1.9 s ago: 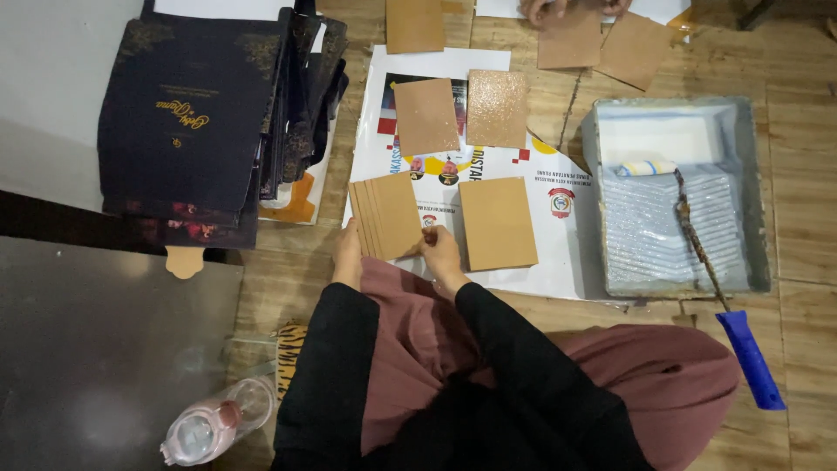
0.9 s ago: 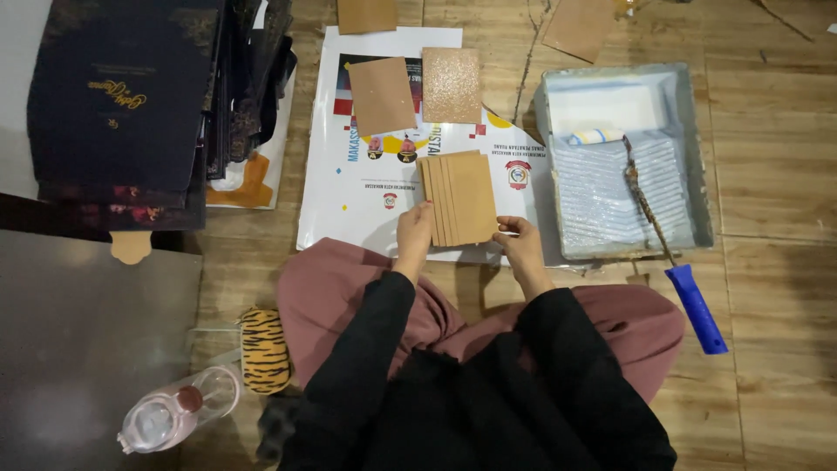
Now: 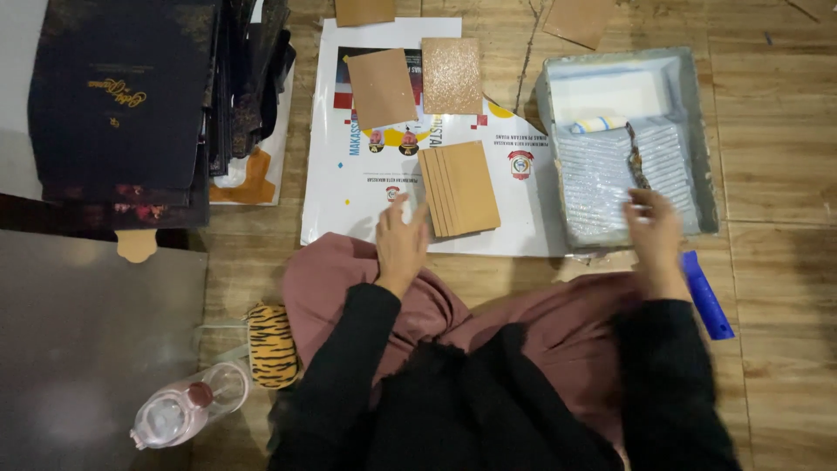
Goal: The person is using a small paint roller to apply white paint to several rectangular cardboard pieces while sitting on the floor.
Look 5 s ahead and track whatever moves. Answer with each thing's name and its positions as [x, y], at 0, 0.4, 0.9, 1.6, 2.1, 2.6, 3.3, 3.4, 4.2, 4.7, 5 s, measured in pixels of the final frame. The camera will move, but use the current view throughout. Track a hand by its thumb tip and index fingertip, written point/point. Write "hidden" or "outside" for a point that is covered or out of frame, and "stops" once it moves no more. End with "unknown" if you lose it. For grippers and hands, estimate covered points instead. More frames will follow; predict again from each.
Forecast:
small paint roller with blue handle: [658, 218] [652, 223] [665, 222] [562, 265] [511, 282] [490, 248] [491, 249] [496, 254] [532, 310] [536, 318] [547, 329]
left hand: [425, 225]/[428, 203] [452, 256]/[448, 216] [458, 259]/[448, 215] [460, 269]/[448, 221] [458, 273]/[449, 226] [457, 279]/[451, 229] [457, 278]/[450, 228] [455, 278]/[448, 227] [382, 238]/[376, 220] stops
right hand: [626, 206]/[632, 191] [662, 282]/[690, 269] [682, 279]/[697, 267] [590, 373]/[591, 295] [537, 371]/[523, 307] [505, 315]/[494, 264] [504, 305]/[497, 266] [505, 322]/[502, 272] [551, 387]/[541, 335] [557, 399]/[547, 344] [571, 424]/[560, 358]

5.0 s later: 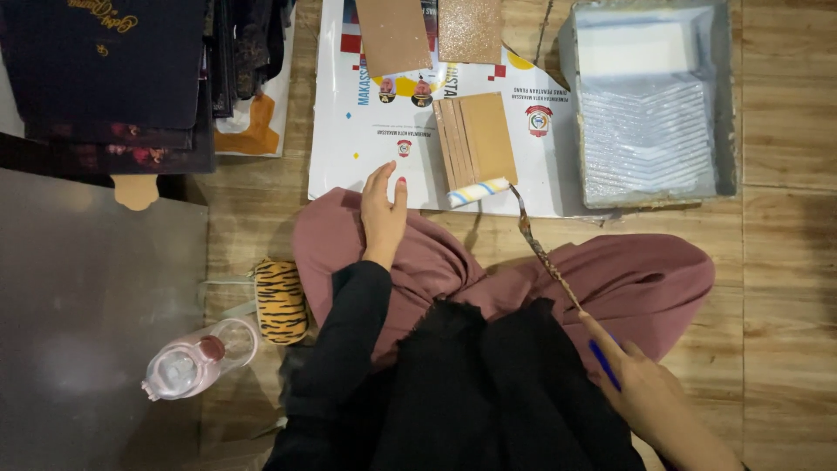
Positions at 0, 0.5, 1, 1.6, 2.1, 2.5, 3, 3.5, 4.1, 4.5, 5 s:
small paint roller with blue handle: [565, 287] [652, 241] [694, 209] [681, 194] stops
glossy brown cardboard piece: [469, 26] [469, 26] [469, 26] [469, 26] [469, 26] [469, 26] [469, 26] [469, 15] outside outside outside
left hand: [401, 185]/[395, 165] [399, 184]/[393, 164] [405, 186]/[401, 166] [438, 184]/[435, 169] [440, 181]/[437, 166] [431, 180]/[433, 171] [419, 77]/[417, 79] [454, 25]/[433, 29] outside outside [376, 27]/[361, 38]
right hand: [593, 377]/[586, 314] [698, 362]/[713, 285] [705, 273]/[717, 240] [524, 186]/[522, 173] [513, 191]/[510, 181] [514, 189]/[511, 185] [528, 77]/[521, 74] [502, 49]/[500, 46] outside outside [438, 54]/[430, 49]

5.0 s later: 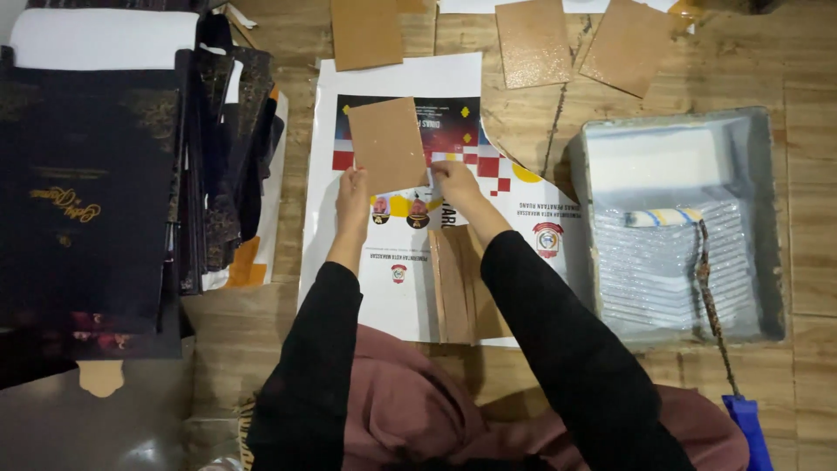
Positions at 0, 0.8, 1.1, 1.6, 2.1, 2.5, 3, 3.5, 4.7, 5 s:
fanned bunch of cardboard pieces: [464, 284] [464, 284] [464, 284] [464, 284] [478, 283] [477, 282] [454, 263] [390, 148] [382, 156] [382, 156]
pinkish-brown cardboard piece: [388, 145] [452, 81] [475, 46] stops
left hand: [366, 169]/[353, 168] [405, 89]/[401, 101] [403, 87]/[379, 87] [421, 282]/[423, 274] [433, 314]/[436, 299] [434, 321]/[434, 305] [415, 298]/[416, 286] [358, 190]/[358, 181] [352, 259]/[342, 247] [424, 329]/[428, 327]
right hand: [438, 172]/[431, 164] [504, 115]/[504, 95] [533, 114]/[554, 79] [534, 283]/[526, 267] [529, 328]/[528, 306] [522, 326]/[523, 314] [532, 322]/[527, 312] [532, 310]/[525, 300] [538, 319]/[533, 309] [571, 334]/[559, 310]

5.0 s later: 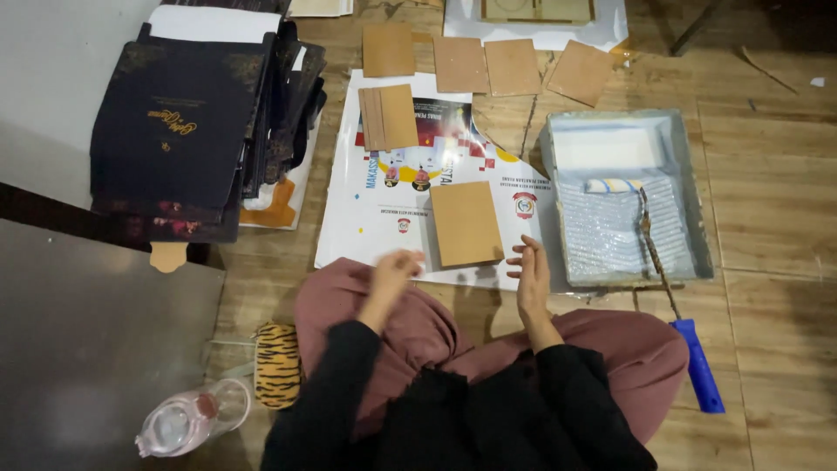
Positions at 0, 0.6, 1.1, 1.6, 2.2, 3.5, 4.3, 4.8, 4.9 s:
left hand: [418, 261]/[421, 261] [505, 297]/[502, 287] [504, 302]/[494, 285] [510, 289]/[501, 283] [518, 284]/[508, 273] [533, 281]/[519, 266] [538, 278]/[522, 269] [536, 271]/[522, 266] [532, 276]/[521, 273]
right hand: [531, 248]/[523, 238] [547, 268]/[493, 248] [554, 268]/[486, 244] [565, 267]/[496, 238] [578, 260]/[508, 227] [592, 259]/[527, 222] stops

